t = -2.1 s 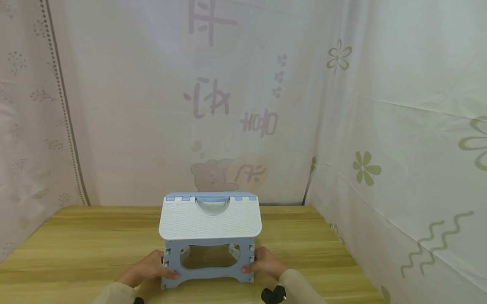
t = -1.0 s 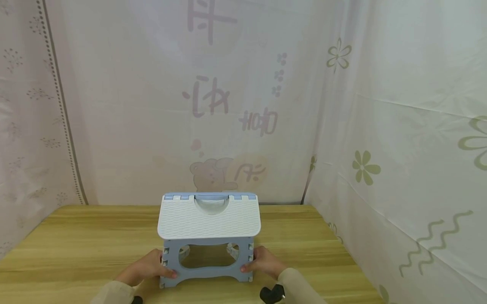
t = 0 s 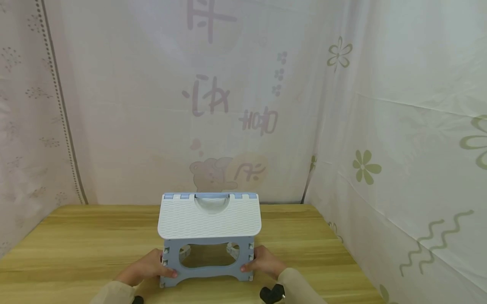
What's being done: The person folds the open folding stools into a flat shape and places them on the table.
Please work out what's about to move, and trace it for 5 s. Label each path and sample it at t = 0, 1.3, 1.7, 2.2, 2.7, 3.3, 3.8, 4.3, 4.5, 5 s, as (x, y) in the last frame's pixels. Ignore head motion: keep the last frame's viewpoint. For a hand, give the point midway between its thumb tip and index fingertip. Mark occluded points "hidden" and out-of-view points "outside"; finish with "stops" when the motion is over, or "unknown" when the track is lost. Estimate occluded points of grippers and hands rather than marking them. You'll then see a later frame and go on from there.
left hand: (185, 269) (182, 272) (179, 274) (180, 274) (178, 275) (176, 276) (177, 274) stops

